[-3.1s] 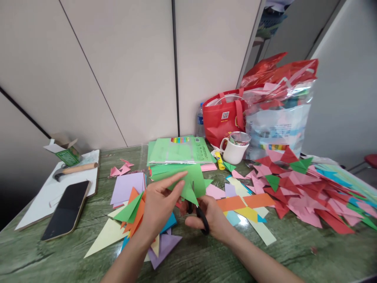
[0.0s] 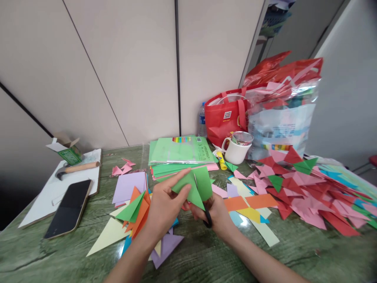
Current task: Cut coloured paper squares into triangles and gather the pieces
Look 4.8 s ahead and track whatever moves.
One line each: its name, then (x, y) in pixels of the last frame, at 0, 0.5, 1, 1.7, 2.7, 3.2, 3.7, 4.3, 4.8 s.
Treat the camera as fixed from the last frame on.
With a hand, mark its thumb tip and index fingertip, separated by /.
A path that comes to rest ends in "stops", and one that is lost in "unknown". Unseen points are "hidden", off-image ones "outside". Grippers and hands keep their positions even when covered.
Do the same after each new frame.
black-handled scissors: (205, 210) (205, 213) (207, 211) (213, 192) (230, 182) (209, 189) (218, 190) (216, 195) (215, 197)
green paper cut to a triangle: (188, 186) (191, 188) (194, 188) (177, 194) (133, 209) stops
green paper strip: hidden hidden hidden (229, 177) (261, 207) stops
large creased green paper: hidden hidden hidden (194, 188) (192, 189) (192, 190) (194, 188) (197, 176) (190, 177)
left hand: (191, 185)/(190, 170) (193, 187)/(194, 171) (195, 188)/(197, 172) (180, 189)/(185, 181) (174, 200)/(183, 180) (175, 197)/(187, 178) (182, 189)/(187, 188) (181, 181)/(177, 189) (179, 186)/(176, 171)
right hand: (186, 209)/(195, 201) (187, 210)/(194, 197) (189, 208)/(193, 194) (203, 188)/(206, 185) (237, 171)/(222, 166) (196, 190)/(201, 181) (206, 183)/(213, 176) (207, 185)/(208, 181) (203, 189)/(204, 183)

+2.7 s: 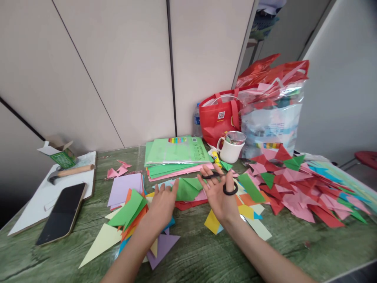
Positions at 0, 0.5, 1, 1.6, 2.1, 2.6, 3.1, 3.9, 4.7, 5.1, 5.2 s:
black-handled scissors: (223, 181) (203, 188) (212, 189) (210, 194) (209, 196) (210, 190) (194, 206) (190, 208) stops
large creased green paper: (187, 189) (187, 190) (189, 188) (191, 176) (184, 177) (196, 168) (180, 164) (180, 168) stops
left hand: (169, 200)/(178, 180) (170, 197)/(183, 178) (178, 189)/(182, 188) (175, 182)/(171, 189) (174, 186)/(170, 171) (198, 196)/(204, 180) (172, 176)/(170, 163) (179, 180)/(178, 168) stops
right hand: (230, 170)/(216, 165) (190, 190)/(195, 180) (201, 183)/(207, 176) (201, 184)/(202, 180) (197, 188)/(199, 183) (204, 182)/(207, 183) (178, 216)/(182, 198) (179, 216)/(176, 205) (179, 218)/(175, 205) (178, 217)/(178, 207) (178, 218)/(178, 208)

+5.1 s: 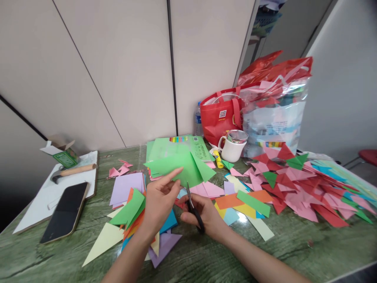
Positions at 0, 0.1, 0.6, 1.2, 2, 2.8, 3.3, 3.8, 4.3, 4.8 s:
large creased green paper: (182, 167) (182, 168) (183, 167) (184, 166) (187, 172) (189, 173) (188, 173) (194, 179) (191, 178) (191, 178)
left hand: (182, 181)/(182, 168) (182, 181)/(182, 168) (183, 182)/(182, 168) (182, 181)/(180, 166) (185, 182)/(186, 170) (186, 183)/(186, 170) (183, 180)/(181, 168) (183, 183)/(185, 172) (184, 183)/(186, 172) (185, 185)/(188, 174)
right hand: (180, 217)/(180, 206) (180, 217)/(180, 208) (179, 214)/(181, 209) (179, 213)/(181, 208) (179, 218)/(184, 202) (180, 211)/(186, 205) (180, 213)/(184, 203) (181, 213)/(186, 207) (182, 212)/(183, 205) (181, 215)/(188, 210)

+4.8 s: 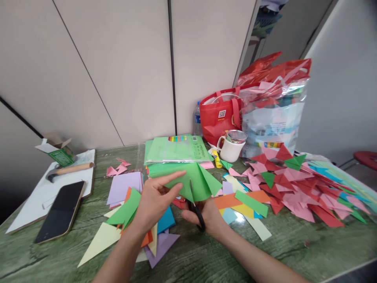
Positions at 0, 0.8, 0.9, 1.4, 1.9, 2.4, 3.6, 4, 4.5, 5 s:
black-handled scissors: (195, 206) (195, 206) (195, 205) (187, 217) (194, 216) (199, 217) (200, 214) stops
large creased green paper: (190, 178) (194, 179) (194, 179) (171, 177) (179, 181) (193, 185) (196, 184) (196, 184) (200, 182) (202, 182)
left hand: (184, 185)/(187, 174) (185, 186)/(189, 174) (182, 182)/(185, 172) (170, 178)/(171, 165) (179, 180)/(180, 168) (187, 184)/(188, 173) (186, 184)/(190, 173) (186, 185)/(190, 174) (189, 187)/(192, 176) (189, 187)/(193, 176)
right hand: (179, 216)/(187, 211) (179, 213)/(183, 208) (178, 215)/(182, 207) (178, 236)/(171, 198) (178, 224)/(177, 215) (180, 218)/(186, 213) (180, 212)/(188, 209) (180, 211)/(189, 210) (180, 212)/(188, 203) (179, 210)/(191, 206)

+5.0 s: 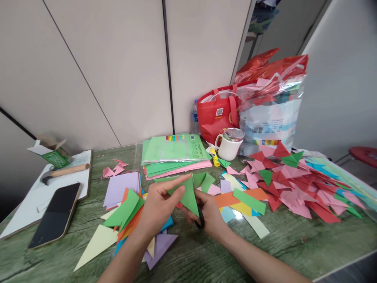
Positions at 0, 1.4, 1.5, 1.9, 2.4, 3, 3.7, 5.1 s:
black-handled scissors: (199, 213) (206, 191) (206, 192) (211, 190) (187, 207) stops
large creased green paper: (199, 182) (200, 211) (202, 212) (187, 181) (162, 161) (172, 168) stops
green paper triangle: (186, 193) (127, 208) stops
left hand: (186, 187)/(189, 175) (195, 206)/(197, 207) (199, 205)/(202, 206) (190, 191)/(193, 188) (170, 173)/(165, 163) (179, 182)/(177, 171) (181, 184)/(180, 172) (177, 180)/(177, 170)
right hand: (176, 210)/(188, 205) (200, 189)/(203, 176) (199, 190)/(203, 176) (199, 184)/(205, 177) (174, 217)/(177, 202) (174, 220)/(175, 206) (175, 221)/(175, 205) (175, 214)/(178, 211)

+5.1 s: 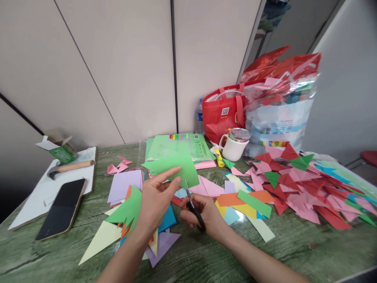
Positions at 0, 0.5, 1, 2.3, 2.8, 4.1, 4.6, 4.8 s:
left hand: (182, 179)/(181, 168) (184, 182)/(184, 171) (185, 182)/(185, 171) (173, 175)/(172, 166) (176, 178)/(176, 169) (172, 178)/(172, 169) (178, 181)/(178, 171) (178, 180)/(178, 171)
right hand: (179, 213)/(182, 209) (177, 219)/(180, 203) (179, 216)/(181, 203) (177, 224)/(184, 210) (177, 222)/(178, 206) (181, 223)/(177, 192) stops

